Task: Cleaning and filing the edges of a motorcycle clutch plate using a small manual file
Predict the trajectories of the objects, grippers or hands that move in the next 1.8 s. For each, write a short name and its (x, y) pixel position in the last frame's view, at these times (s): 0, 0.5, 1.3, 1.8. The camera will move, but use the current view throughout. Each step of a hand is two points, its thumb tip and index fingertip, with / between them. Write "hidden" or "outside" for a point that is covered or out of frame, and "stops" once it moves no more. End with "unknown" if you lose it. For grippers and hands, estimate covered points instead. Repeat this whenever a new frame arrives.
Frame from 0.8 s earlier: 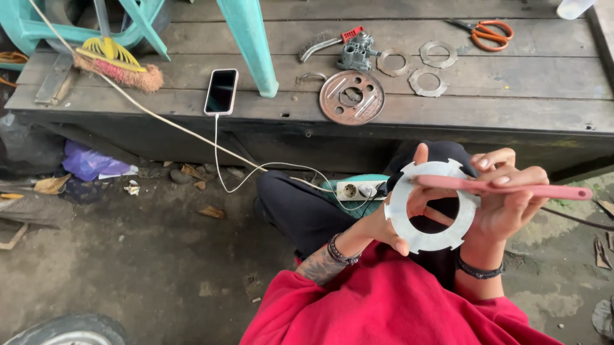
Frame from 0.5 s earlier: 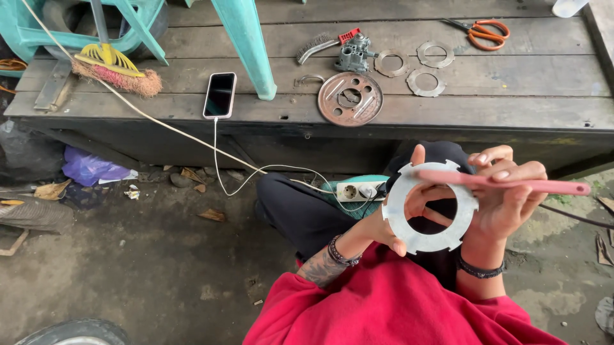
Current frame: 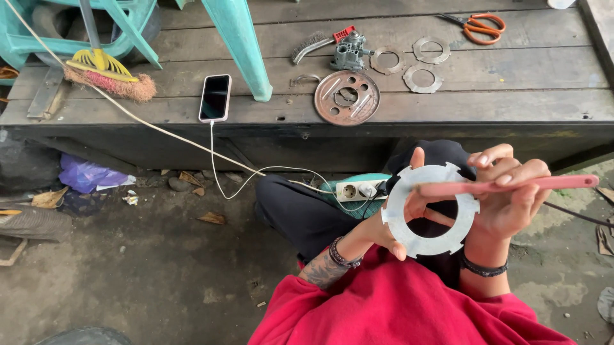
pink toothbrush: (507, 186) (505, 181) (506, 182) (508, 166)
left hand: (399, 256)/(421, 144) (394, 253)/(430, 154) (392, 247)/(415, 143) (390, 247)/(418, 144)
right hand: (531, 185)/(505, 182) (532, 178)/(504, 179) (532, 173)/(501, 179) (534, 168)/(506, 169)

